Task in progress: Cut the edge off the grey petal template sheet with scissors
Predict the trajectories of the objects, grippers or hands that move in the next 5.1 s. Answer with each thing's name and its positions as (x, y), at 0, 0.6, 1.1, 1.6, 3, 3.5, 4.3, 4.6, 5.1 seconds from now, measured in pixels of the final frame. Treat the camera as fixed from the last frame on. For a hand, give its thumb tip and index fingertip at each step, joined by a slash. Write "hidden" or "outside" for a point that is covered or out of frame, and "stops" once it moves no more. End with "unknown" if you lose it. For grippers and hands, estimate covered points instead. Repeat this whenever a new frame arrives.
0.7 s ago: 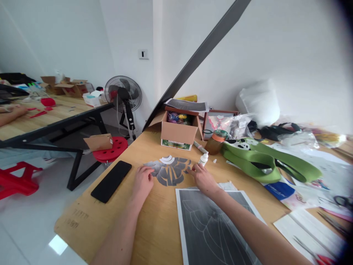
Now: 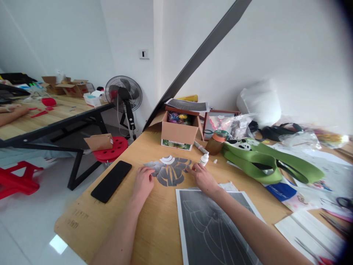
left hand: (149, 175)/(156, 171) (149, 175)/(156, 170) (149, 175)/(156, 171) (149, 175)/(155, 171) (149, 175)/(155, 170) (149, 174)/(155, 169) (151, 175)/(155, 170) (153, 175)/(156, 170) (174, 206)/(175, 195)
right hand: (194, 174)/(186, 169) (191, 180)/(181, 179) (192, 176)/(184, 178) (191, 178)/(184, 180) (202, 181)/(190, 177) (268, 220)/(256, 209) outside outside outside/(323, 259)

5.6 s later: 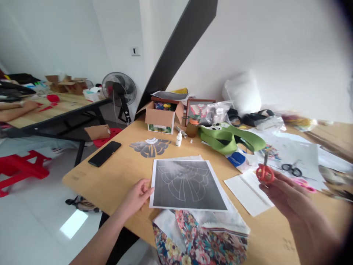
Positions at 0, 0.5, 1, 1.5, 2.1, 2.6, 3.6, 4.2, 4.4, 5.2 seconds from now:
grey petal template sheet: (185, 183) (189, 184) (188, 183) (189, 183) (188, 175) (185, 177) (187, 185) stops
orange-handled scissors: (265, 170) (237, 179) (232, 180) (232, 180) (244, 179) (243, 175) (229, 181) (229, 184) (228, 184) (234, 182)
left hand: (154, 189)/(151, 183) (162, 197)/(157, 180) (158, 208)/(169, 197) (160, 201)/(169, 199) (158, 192)/(165, 190) (160, 194)/(165, 191) (157, 191)/(148, 177) (167, 196)/(165, 188) (153, 181)/(163, 182) unknown
right hand: (266, 177)/(259, 170) (237, 180)/(231, 172) (235, 182)/(228, 173) (235, 181)/(229, 173) (246, 179)/(239, 172) (244, 176)/(238, 170) (230, 180)/(224, 177) (232, 184)/(224, 178) (230, 182)/(222, 178) (238, 180)/(228, 177)

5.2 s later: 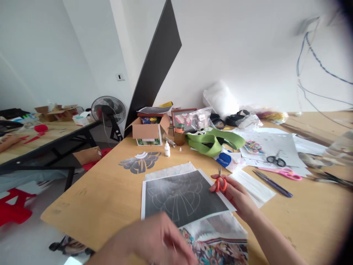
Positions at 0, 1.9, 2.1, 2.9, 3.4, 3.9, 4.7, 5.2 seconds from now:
grey petal template sheet: (179, 197) (181, 198) (182, 197) (178, 200) (175, 195) (175, 198) (179, 193) (203, 199)
orange-handled scissors: (221, 183) (214, 186) (215, 186) (213, 187) (216, 182) (220, 181) (230, 178) (239, 174)
small white glue bottle: (167, 149) (169, 139) (171, 145) (174, 148) stops
right hand: (220, 179)/(213, 178) (212, 182)/(207, 183) (212, 181)/(207, 183) (211, 183)/(207, 183) (214, 178)/(211, 179) (220, 177)/(214, 176) (231, 174)/(223, 173) (240, 171)/(232, 177)

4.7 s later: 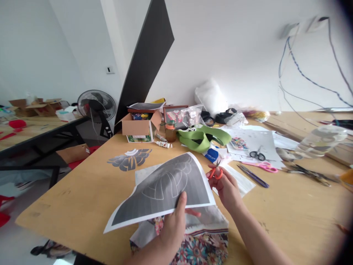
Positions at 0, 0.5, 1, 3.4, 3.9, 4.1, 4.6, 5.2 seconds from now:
grey petal template sheet: (167, 188) (189, 194) (184, 211) (144, 154) stops
orange-handled scissors: (216, 172) (224, 168) (207, 181) (166, 187) (172, 182) (174, 181) (178, 187) (179, 186)
left hand: (185, 194)/(193, 209) (199, 221)/(201, 225) (178, 217)/(178, 217) (159, 163)/(164, 178) (157, 160)/(162, 173) (156, 161)/(164, 170) (161, 163)/(161, 168) (162, 164)/(161, 168)
right hand: (216, 168)/(210, 168) (225, 166)/(218, 172) (205, 178)/(205, 176) (160, 195)/(163, 184) (167, 185)/(169, 184) (168, 183)/(172, 185) (172, 186)/(175, 190) (174, 184)/(176, 191)

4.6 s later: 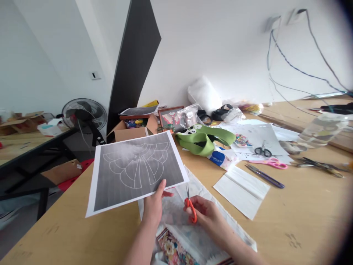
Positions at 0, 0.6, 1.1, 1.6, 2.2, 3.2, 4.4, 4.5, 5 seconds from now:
orange-handled scissors: (190, 208) (191, 206) (192, 206) (192, 206) (193, 204) stops
right hand: (184, 209)/(187, 210) (186, 205)/(188, 212) (187, 205)/(189, 213) (186, 206)/(189, 212) (189, 200)/(192, 211) (190, 200)/(194, 210) stops

